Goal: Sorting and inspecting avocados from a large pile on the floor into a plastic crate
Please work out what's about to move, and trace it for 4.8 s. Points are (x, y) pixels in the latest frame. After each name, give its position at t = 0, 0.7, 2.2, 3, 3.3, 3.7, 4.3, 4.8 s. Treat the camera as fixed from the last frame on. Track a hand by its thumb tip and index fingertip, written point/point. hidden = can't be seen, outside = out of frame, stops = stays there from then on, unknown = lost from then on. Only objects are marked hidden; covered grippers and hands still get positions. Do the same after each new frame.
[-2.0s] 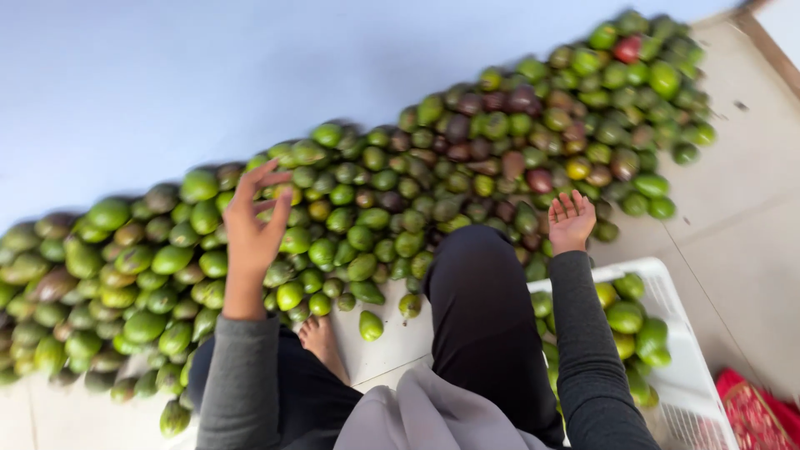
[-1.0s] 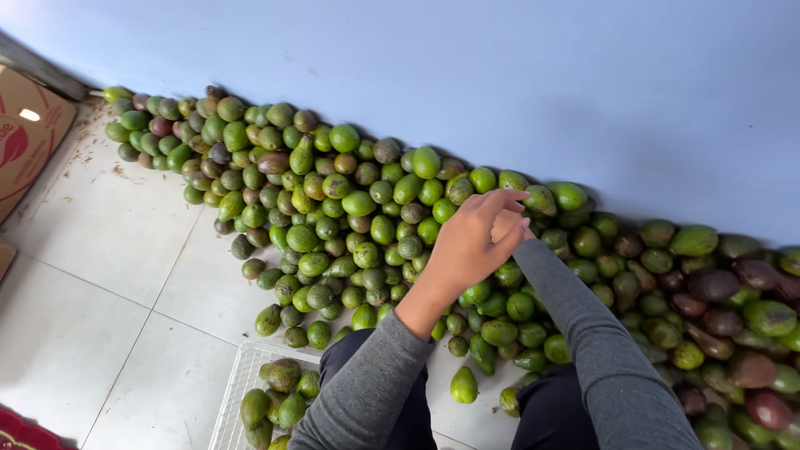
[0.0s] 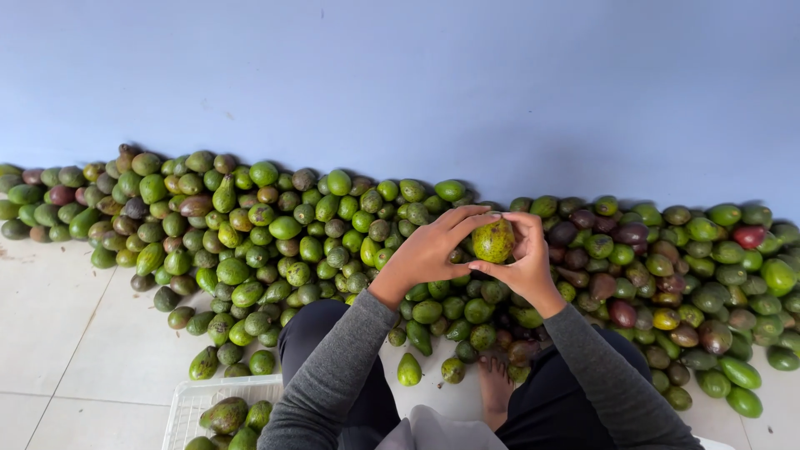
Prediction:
left hand: (473, 265)/(497, 216) (489, 275)/(506, 230) (492, 265)/(505, 226) (490, 264)/(501, 221) (485, 249)/(488, 220) (486, 251)/(493, 220) (492, 254)/(490, 224) (497, 274)/(503, 221)
right hand: (476, 268)/(511, 218) (487, 283)/(509, 228) (501, 262)/(508, 224) (504, 265)/(515, 227) (507, 261)/(508, 226) (499, 271)/(508, 227) (489, 270)/(504, 227) (499, 267)/(507, 232)

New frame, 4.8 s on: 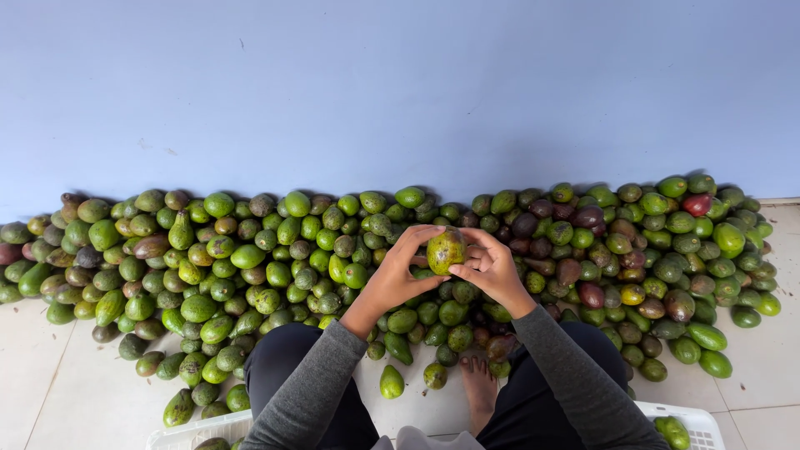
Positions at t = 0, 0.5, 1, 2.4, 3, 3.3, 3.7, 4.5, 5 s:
left hand: (446, 276)/(443, 224) (445, 275)/(433, 231) (446, 267)/(436, 228) (445, 272)/(438, 224) (444, 272)/(438, 223) (445, 272)/(436, 225) (447, 275)/(442, 230) (442, 268)/(440, 222) (440, 257)/(432, 230)
right hand: (451, 269)/(454, 233) (448, 268)/(441, 247) (461, 262)/(460, 229) (464, 259)/(464, 231) (456, 270)/(470, 229) (455, 271)/(466, 228) (454, 272)/(459, 231) (465, 259)/(466, 227) (449, 268)/(449, 242)

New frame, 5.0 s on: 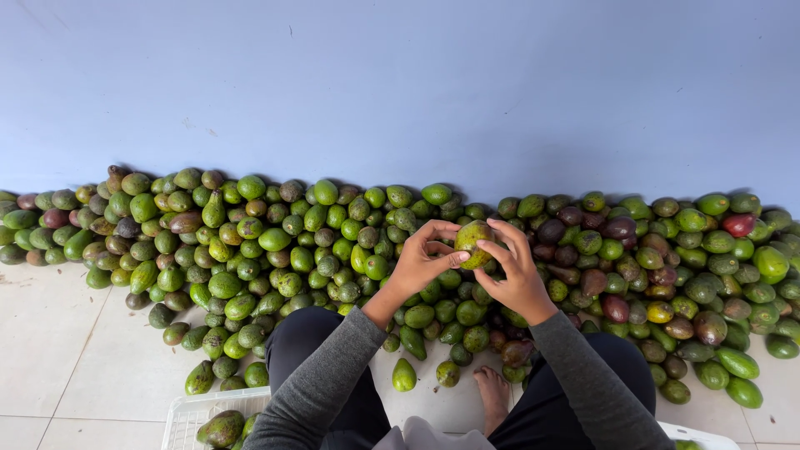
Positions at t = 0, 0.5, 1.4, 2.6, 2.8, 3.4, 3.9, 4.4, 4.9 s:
speckled yellow-green avocado: (474, 244) (468, 250) (180, 379) outside outside hidden hidden hidden hidden
glossy pear-shaped green avocado: (359, 259) (359, 259) (359, 259) (359, 259) (359, 259) (363, 260) (382, 215) (459, 240) (482, 258)
left hand: (466, 252)/(460, 226) (463, 268)/(475, 233) (218, 354)/(186, 363) (328, 205)/(321, 194) (363, 231)/(355, 220) (369, 278)/(365, 248) (394, 232)/(376, 201) (461, 265)/(464, 199) (479, 287)/(490, 235)
right hand: (474, 264)/(476, 238) (471, 272)/(485, 228) (545, 205)/(522, 206) (520, 232)/(511, 229) (512, 249)/(505, 236) (518, 274)/(512, 259) (509, 263)/(505, 247) (471, 271)/(486, 221) (476, 288)/(494, 233)

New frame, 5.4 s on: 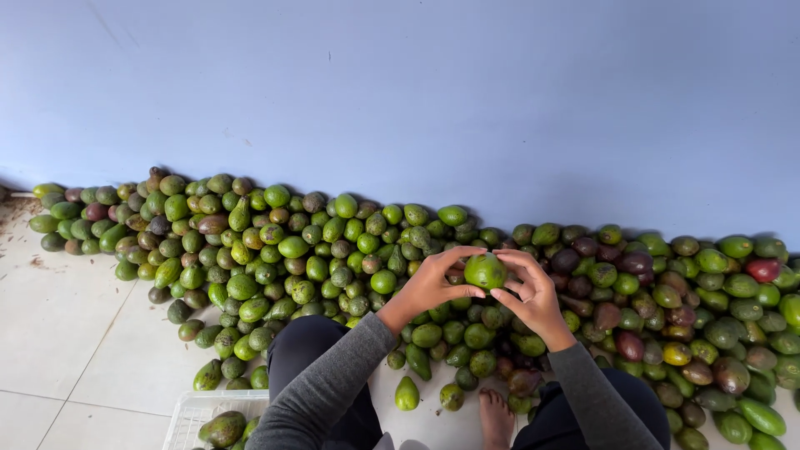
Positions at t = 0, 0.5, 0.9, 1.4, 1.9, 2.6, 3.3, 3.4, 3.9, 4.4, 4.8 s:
left hand: (486, 299)/(487, 246) (490, 286)/(489, 246) (484, 291)/(489, 242) (482, 279)/(479, 242) (484, 298)/(489, 244) (484, 286)/(485, 240) (483, 288)/(484, 238) (485, 288)/(485, 240) (472, 257)/(467, 255) (485, 290)/(489, 244) (472, 258)/(466, 239)
right hand: (493, 292)/(498, 259) (511, 277)/(505, 248) (493, 297)/(507, 251) (488, 291)/(506, 251) (490, 298)/(508, 252) (483, 297)/(504, 251) (488, 298)/(508, 248) (489, 297)/(508, 248) (480, 299)/(493, 258) (507, 285)/(512, 248) (484, 293)/(500, 254)

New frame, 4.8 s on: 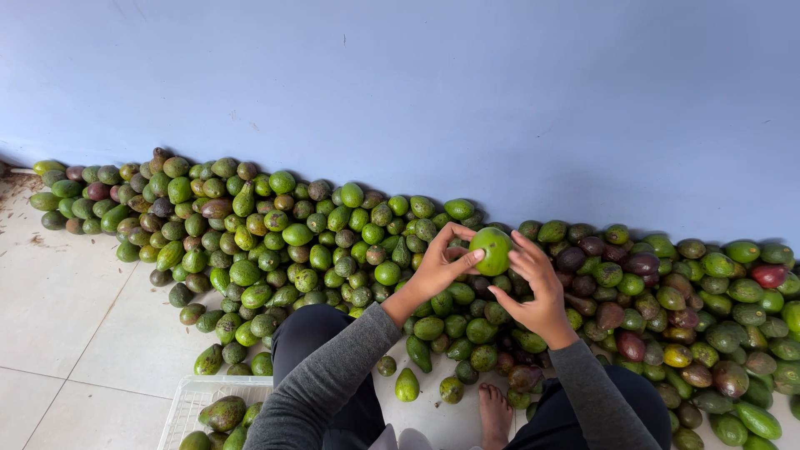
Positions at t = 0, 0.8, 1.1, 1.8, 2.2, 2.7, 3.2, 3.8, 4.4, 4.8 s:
glossy pear-shaped green avocado: (491, 251) (495, 253) (503, 249) (472, 285) (472, 285) hidden hidden hidden hidden hidden
round green avocado: (386, 273) (386, 273) (386, 273) (386, 273) (386, 273) (392, 271) (395, 269) (417, 214) (486, 270) (495, 270)
left hand: (481, 251)/(476, 232) (492, 271)/(485, 234) (493, 279)/(491, 228) (488, 256)/(497, 248) (464, 247)/(472, 239) (403, 258)/(399, 252) (407, 282)/(394, 258) (417, 234)/(416, 202) (479, 286)/(487, 249) (488, 290)/(495, 245)
right hand: (492, 286)/(511, 248) (497, 289)/(519, 242) (504, 279)/(527, 240) (490, 285)/(501, 254) (476, 279)/(486, 260) (497, 286)/(498, 274) (499, 288)/(499, 273) (489, 279)/(492, 266) (481, 289)/(495, 247) (501, 279)/(505, 245)

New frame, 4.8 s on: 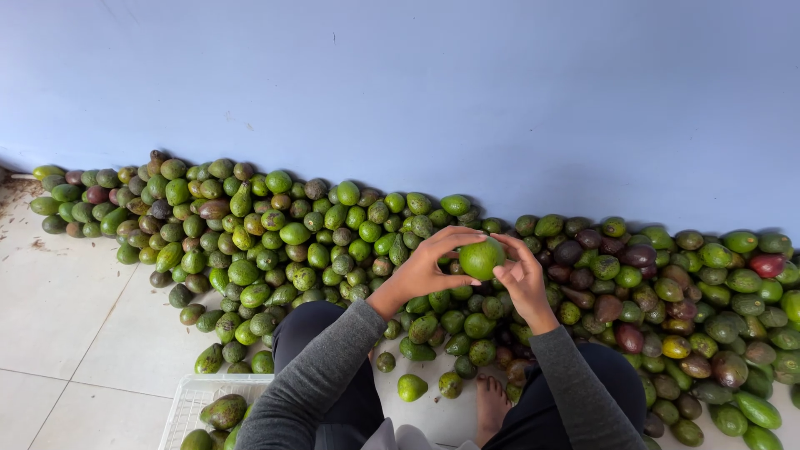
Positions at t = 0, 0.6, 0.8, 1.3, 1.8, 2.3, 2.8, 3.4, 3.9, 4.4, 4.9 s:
round green avocado: (482, 257) (486, 251) (482, 249) (486, 250) (490, 253) (487, 250) (484, 250) (565, 266) outside outside outside
left hand: (479, 279)/(485, 234) (482, 279)/(485, 225) (480, 272)/(482, 225) (479, 270)/(481, 226) (482, 276)/(487, 233) (486, 283)/(491, 231) (480, 278)/(476, 228) (500, 273)/(508, 234) (500, 291)/(513, 258) (477, 305)/(492, 277) (439, 312)/(458, 290)
right hand: (493, 270)/(497, 236) (483, 279)/(510, 239) (481, 279)/(505, 236) (490, 273)/(505, 237) (492, 276)/(507, 237) (489, 274)/(501, 237) (484, 281)/(498, 243) (582, 271)/(565, 250) outside outside outside

